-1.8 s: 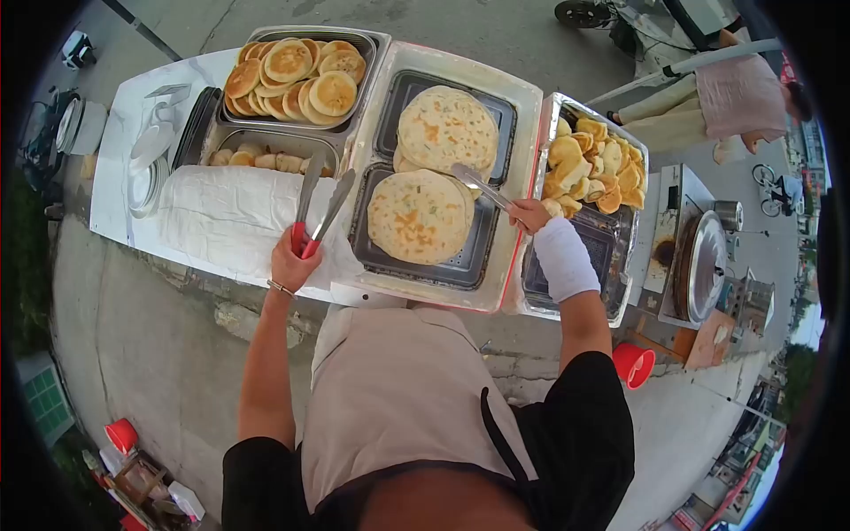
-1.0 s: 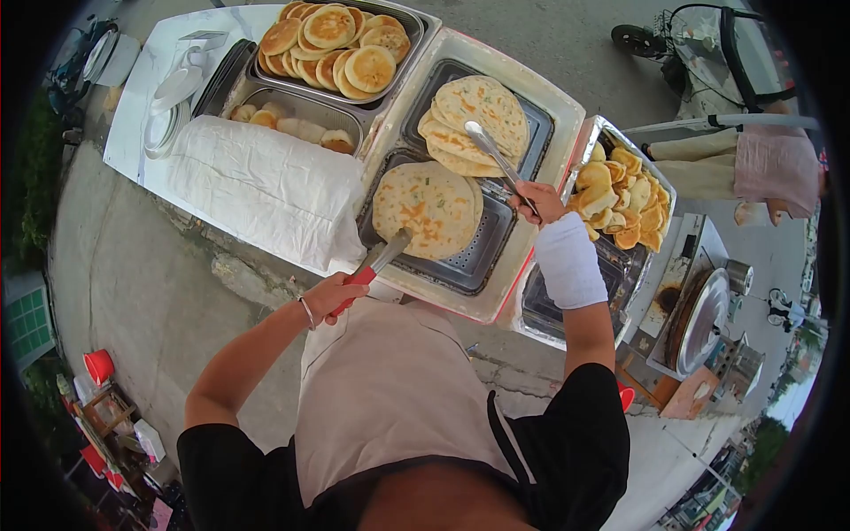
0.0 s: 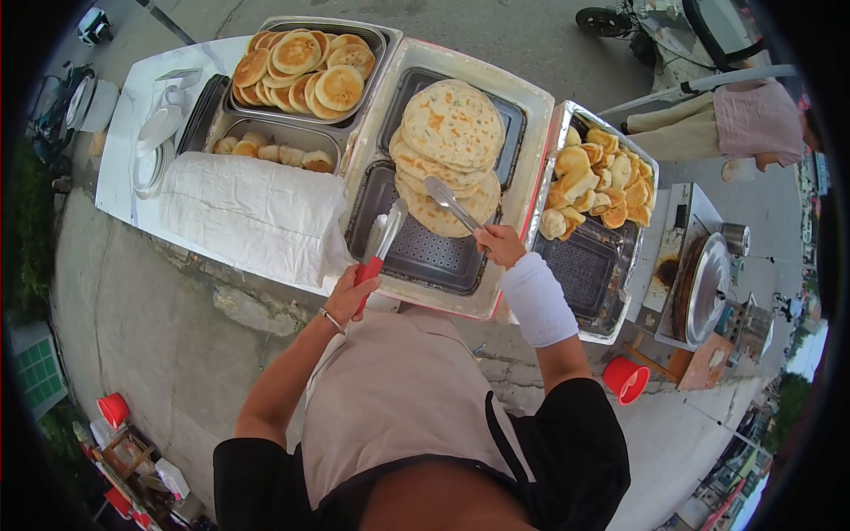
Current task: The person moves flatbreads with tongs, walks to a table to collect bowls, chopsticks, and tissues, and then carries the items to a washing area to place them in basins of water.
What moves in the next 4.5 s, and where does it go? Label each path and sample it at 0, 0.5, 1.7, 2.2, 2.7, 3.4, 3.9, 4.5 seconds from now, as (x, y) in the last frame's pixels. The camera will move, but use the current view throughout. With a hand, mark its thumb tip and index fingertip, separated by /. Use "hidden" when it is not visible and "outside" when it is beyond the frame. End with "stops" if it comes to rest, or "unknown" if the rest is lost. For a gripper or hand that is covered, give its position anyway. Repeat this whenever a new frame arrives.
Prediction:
red-handled tongs: (380, 254) (395, 184) (377, 260) (377, 256) (371, 266) (341, 268) (341, 268) hidden
silver metal tongs: (457, 208) (498, 251) (472, 279) (494, 329) (515, 367) (385, 225) (309, 144) (306, 125)
left hand: (379, 280)/(370, 270) (399, 207)/(383, 207) (372, 302)/(355, 267) (361, 298)/(350, 254) (366, 318)/(366, 292) (234, 263)/(228, 249) (208, 202)/(209, 190) (207, 197)/(208, 185)
right hand: (478, 231)/(480, 246) (505, 274)/(505, 285) (466, 313)/(485, 303) (477, 362)/(483, 350) (496, 386)/(490, 377) (399, 255)/(386, 254) (314, 156)/(304, 166) (309, 134)/(300, 139)

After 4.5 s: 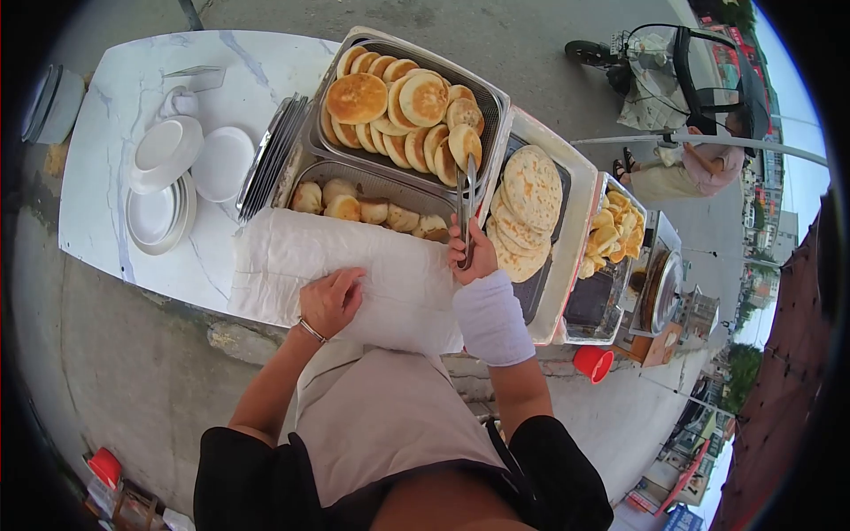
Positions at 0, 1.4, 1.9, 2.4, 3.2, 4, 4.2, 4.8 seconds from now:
silver metal tongs: (466, 206) (443, 155) (448, 148) (444, 136) (414, 174) (455, 173) (459, 176) (457, 200)
small golden pancake: (465, 146) (452, 155) (452, 155) (452, 155) (452, 155) (465, 124) (468, 131) (471, 134)
right hand: (475, 219)/(456, 219) (443, 159)/(427, 159) (452, 154)/(435, 146) (447, 144)/(427, 140) (420, 186)/(398, 187) (453, 181)/(439, 179) (459, 184)/(444, 183) (468, 201)/(446, 200)

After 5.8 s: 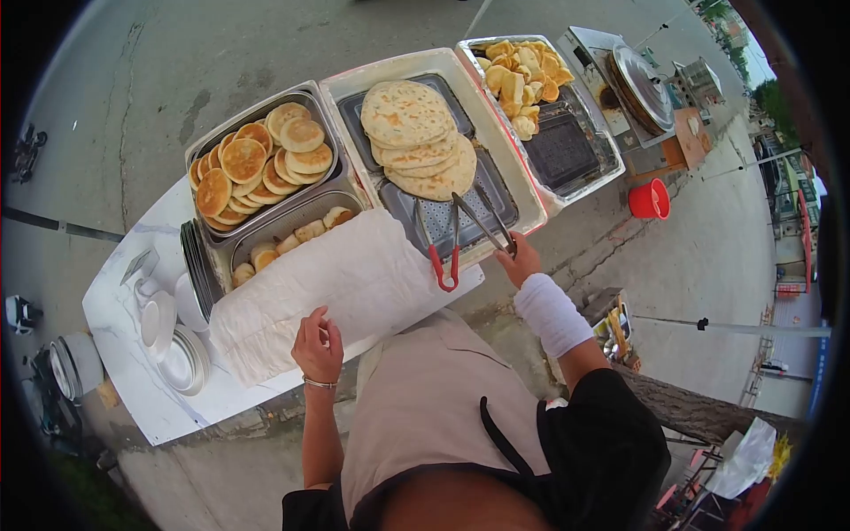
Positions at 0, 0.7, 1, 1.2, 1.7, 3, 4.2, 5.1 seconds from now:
silver metal tongs: (485, 222) (504, 220) (504, 220) (504, 220) hidden hidden hidden hidden
left hand: (329, 322)/(325, 309) (503, 312)/(507, 296) (516, 334)/(523, 320) (510, 352)/(514, 344) (535, 359)/(526, 347) (636, 256)/(629, 253) (668, 219)/(662, 219) (781, 267)/(779, 271)
right hand: (498, 252)/(510, 233) (559, 275)/(566, 260) (533, 381)/(536, 381) (519, 408)/(514, 410) (537, 424)/(527, 424) (630, 309)/(622, 316) (659, 274)/(654, 275) (778, 285)/(774, 280)

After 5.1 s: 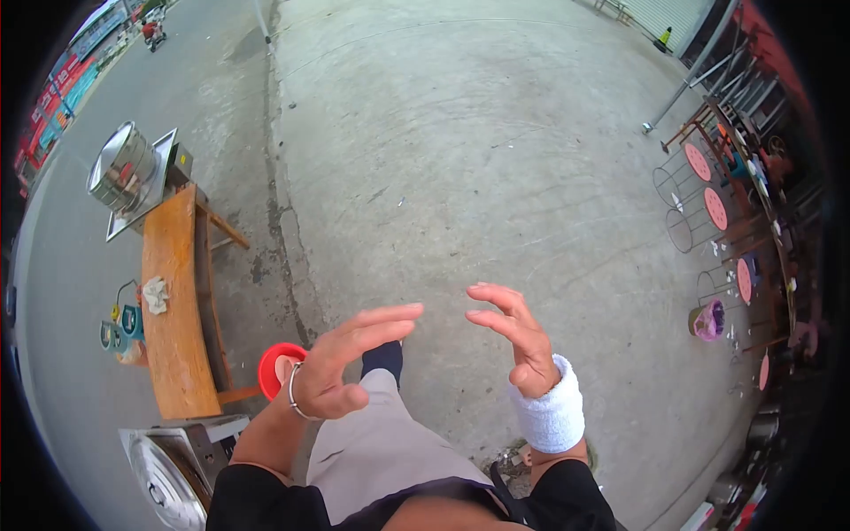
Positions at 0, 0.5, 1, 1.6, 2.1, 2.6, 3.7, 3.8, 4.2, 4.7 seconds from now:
left hand: (373, 399)/(410, 336) outside unknown
right hand: (521, 376)/(477, 321) outside unknown

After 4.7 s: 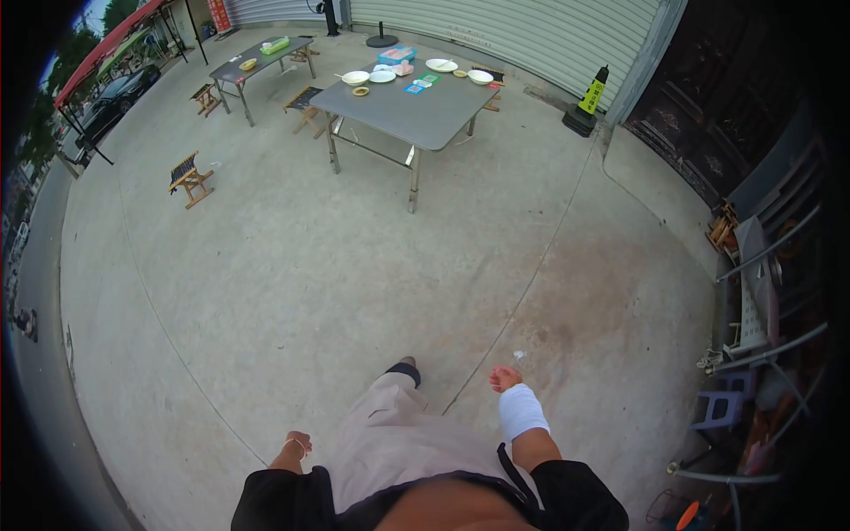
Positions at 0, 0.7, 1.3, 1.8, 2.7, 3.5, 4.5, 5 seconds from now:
white bowl: (479, 77) (479, 77) (479, 77) (479, 77) (457, 65) (423, 82) (415, 82) (415, 82)
large white plate: (441, 65) (441, 65) (441, 65) (441, 65) (441, 69) (417, 102) stops
pair of wooden chopsticks: hidden (444, 63) (444, 63) (444, 63) (444, 62) (423, 93) (435, 71) (427, 50)
white bowl with sauce stain: (355, 78) (355, 78) (355, 78) (355, 78) (355, 78) (355, 78) (355, 78) (368, 67)
pair of wooden chopsticks: hidden (348, 79) (348, 79) (348, 79) (348, 79) (348, 79) (348, 79) (360, 64)
left hand: (311, 443)/(311, 443) (446, 184)/(447, 189) (436, 112)/(435, 116) (468, 79)/(468, 82) (457, 68)/(453, 70) (424, 88)/(421, 91) (366, 77)/(367, 81) (369, 69)/(368, 72)
right hand: (495, 371)/(493, 370) (565, 219)/(564, 222) (532, 124)/(533, 128) (502, 81)/(501, 83) (454, 62)/(452, 64) (438, 93)/(436, 93) (441, 74)/(441, 75) (428, 55)/(424, 54)

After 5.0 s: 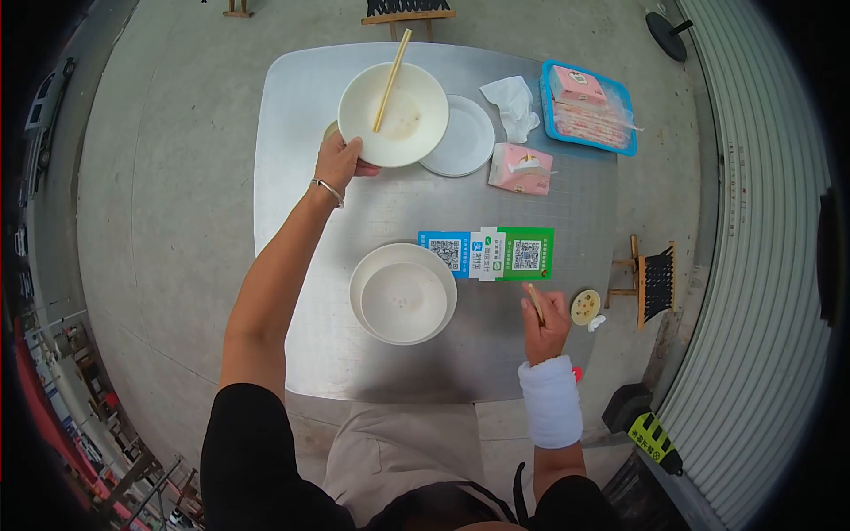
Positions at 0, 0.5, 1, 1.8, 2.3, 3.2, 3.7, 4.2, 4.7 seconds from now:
pair of wooden chopsticks: (537, 305) (409, 291) (446, 296) (483, 157) (497, 228) (599, 331) (600, 313) (530, 256) (428, 311)
white bowl with sauce stain: (393, 114) (403, 312) (401, 302) (405, 304) (341, 343) (389, 306) stops
pair of wooden chopsticks: (392, 80) (403, 276) (436, 291) (486, 152) (499, 228) (602, 330) (603, 315) (524, 251) (422, 303)
small white plate: (460, 135) (460, 135) (460, 135) (450, 133) (447, 215) (404, 298) (404, 298) (404, 298) hidden
small yellow patterned dish: (586, 307) (586, 307) (586, 307) (586, 307) (586, 307) (586, 307) (576, 306) (484, 245) (393, 287)
small yellow dish of pickles: (331, 131) (331, 131) (331, 131) (331, 131) (331, 131) (331, 131) (331, 131) (372, 168) (389, 286)
left hand: (361, 140)/(367, 137) (366, 318)/(368, 314) (370, 315)/(363, 318) (372, 319)/(372, 299) (319, 364)/(317, 346) (375, 332)/(362, 320) (331, 157)/(325, 158) (350, 178)/(347, 173) (365, 294)/(362, 284)
right hand: (526, 304)/(526, 289) (434, 276)/(433, 271) (448, 297)/(460, 290) (456, 166)/(454, 177) (471, 250)/(476, 262) (576, 327)/(568, 327) (575, 321)/(576, 323) (502, 262)/(506, 265) (422, 288)/(427, 283)

